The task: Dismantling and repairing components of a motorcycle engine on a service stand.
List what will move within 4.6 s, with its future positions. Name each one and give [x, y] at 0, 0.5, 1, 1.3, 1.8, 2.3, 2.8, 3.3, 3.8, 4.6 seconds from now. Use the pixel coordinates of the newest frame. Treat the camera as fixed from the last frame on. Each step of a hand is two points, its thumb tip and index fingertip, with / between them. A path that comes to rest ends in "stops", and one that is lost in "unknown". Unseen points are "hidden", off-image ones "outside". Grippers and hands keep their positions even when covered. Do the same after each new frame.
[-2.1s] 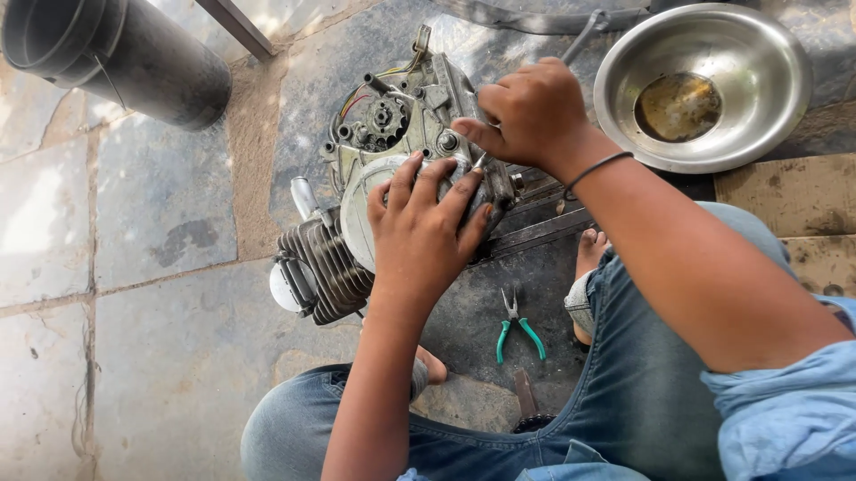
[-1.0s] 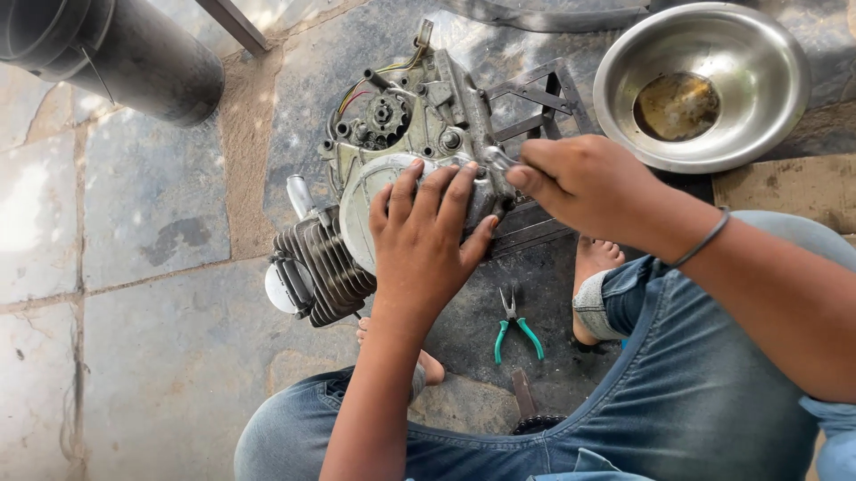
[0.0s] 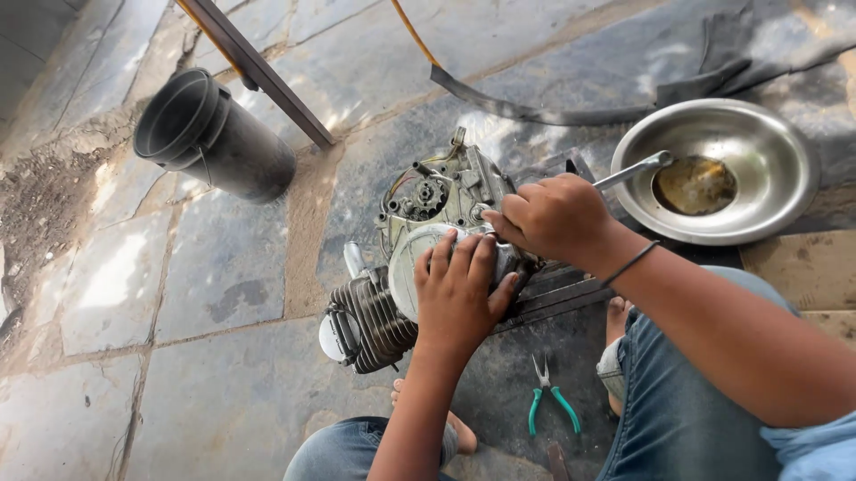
long silver ring spanner: [575, 191] [602, 230] [596, 247] [602, 243] [604, 234] [601, 221] [597, 215] [599, 249] [598, 246] [580, 198]
right hand: [487, 216]/[525, 219] [503, 220]/[528, 218] [523, 242]/[522, 229] [529, 241]/[510, 223] [524, 244]/[513, 228] [511, 241]/[521, 232] [523, 243]/[505, 229] [521, 252]/[506, 227] [508, 253]/[517, 241] [515, 251]/[511, 235]

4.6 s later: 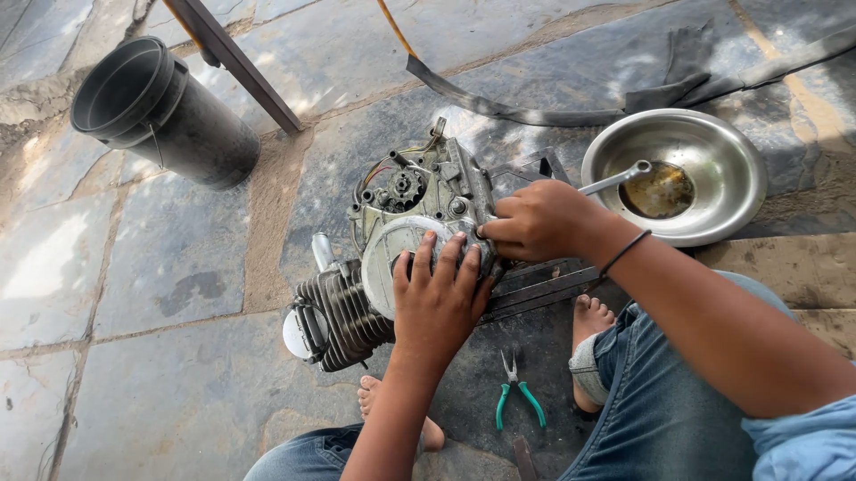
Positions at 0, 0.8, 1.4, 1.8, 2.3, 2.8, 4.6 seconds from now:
long silver ring spanner: [564, 199] [574, 262] [566, 221] [561, 192] [577, 224] [567, 234] [559, 162]
left hand: [489, 278]/[473, 247] [485, 278]/[470, 246] [481, 274]/[466, 242] [485, 271]/[469, 241] [488, 281]/[469, 225] stops
right hand: [496, 251]/[494, 234] [507, 253]/[484, 229] [492, 245]/[489, 232] [496, 235]/[484, 223] [500, 238]/[491, 223] [542, 244]/[532, 219] [607, 87]/[583, 108]

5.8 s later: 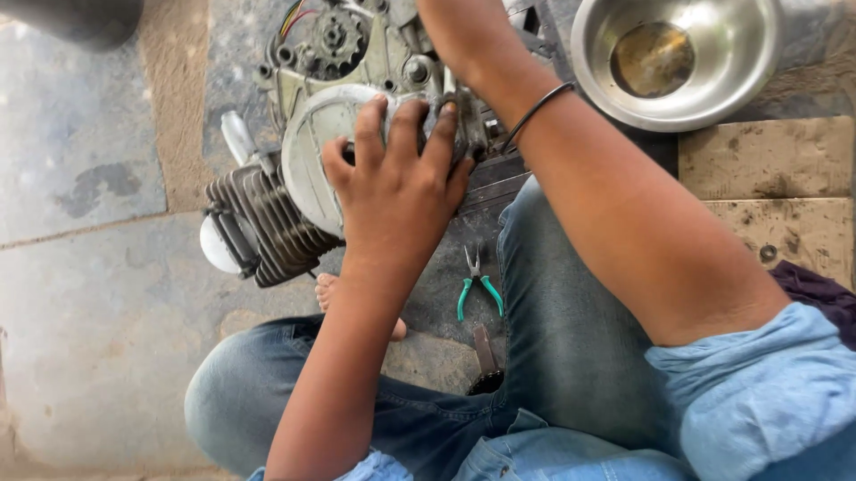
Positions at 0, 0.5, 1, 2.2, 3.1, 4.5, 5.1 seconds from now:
long silver ring spanner: hidden hidden [427, 42] [596, 77] [583, 171] [562, 38] [596, 106]
left hand: [463, 157]/[444, 112] [468, 152]/[451, 105] [477, 151]/[454, 107] [484, 152]/[461, 111] [482, 161]/[453, 109] stops

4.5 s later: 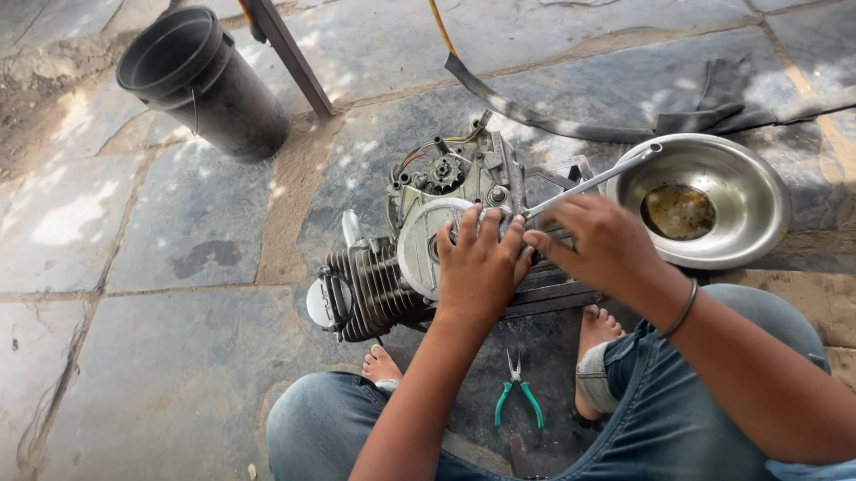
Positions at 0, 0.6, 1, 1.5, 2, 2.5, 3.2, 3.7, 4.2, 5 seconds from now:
long silver ring spanner: [594, 180] [615, 225] [609, 249] [605, 212] [591, 197] [575, 197] [594, 196] [598, 201] [636, 228] [604, 193]
left hand: [526, 249]/[513, 217] [527, 252]/[513, 222] [527, 252]/[515, 219] [529, 251]/[511, 221] [527, 250]/[513, 215] [525, 250]/[513, 217] [528, 245]/[512, 197] [530, 249]/[504, 188] [524, 248]/[508, 189] [529, 246]/[519, 210]
right hand: [530, 238]/[547, 231] [538, 228]/[542, 222] [541, 226]/[546, 225] [546, 229]/[535, 208] [538, 223]/[527, 211] [530, 223]/[529, 207] [545, 212]/[544, 204] [543, 216]/[572, 214] [576, 214]/[604, 231] [537, 208]/[573, 207]

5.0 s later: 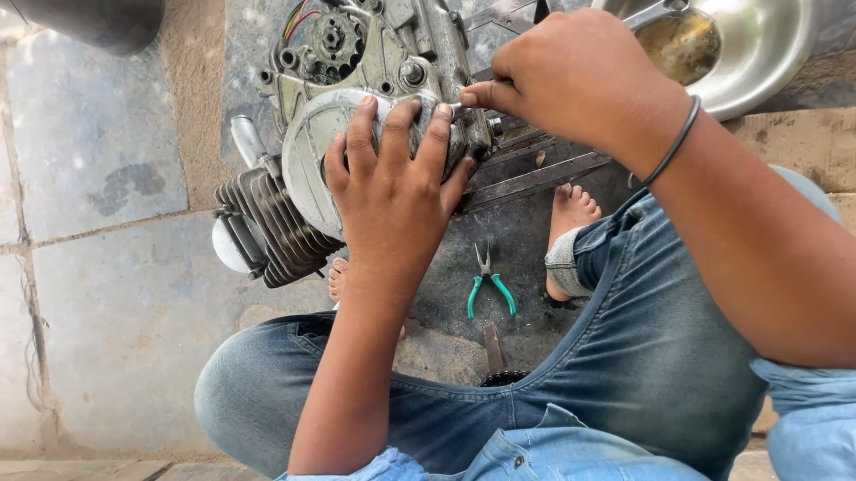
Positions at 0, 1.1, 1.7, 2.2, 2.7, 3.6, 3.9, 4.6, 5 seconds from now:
long silver ring spanner: [564, 56] [573, 99] [552, 73] hidden hidden [586, 129] [586, 105] [550, 13] [540, 5]
left hand: [465, 159]/[439, 109] [462, 165]/[425, 105] [463, 163]/[437, 116] [465, 164]/[442, 111] [463, 168]/[435, 107] [470, 166]/[445, 114] [474, 168]/[448, 120] [486, 171]/[453, 122] [281, 220]/[198, 188]
right hand: [471, 99]/[523, 86] [483, 106]/[536, 116] [467, 75]/[516, 59] unknown

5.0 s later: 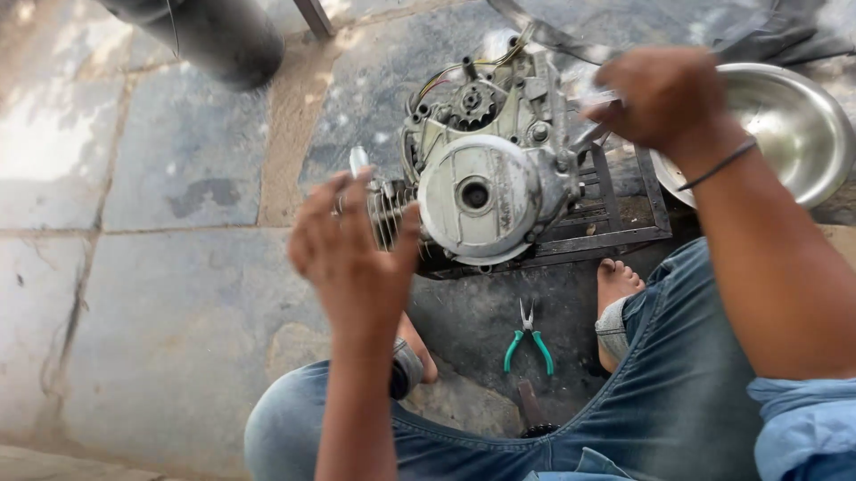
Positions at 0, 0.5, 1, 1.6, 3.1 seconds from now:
long silver ring spanner: [635, 100] [676, 233] [550, 331] [578, 309] [621, 277]
left hand: [423, 210]/[370, 173] [391, 222]/[355, 198] [475, 198]/[461, 186] [467, 202]/[456, 184] [460, 213]/[420, 191]
right hand: [582, 109]/[612, 75] [656, 228]/[626, 239] [523, 268]/[507, 298] [516, 268]/[522, 267] [578, 266]/[585, 273]

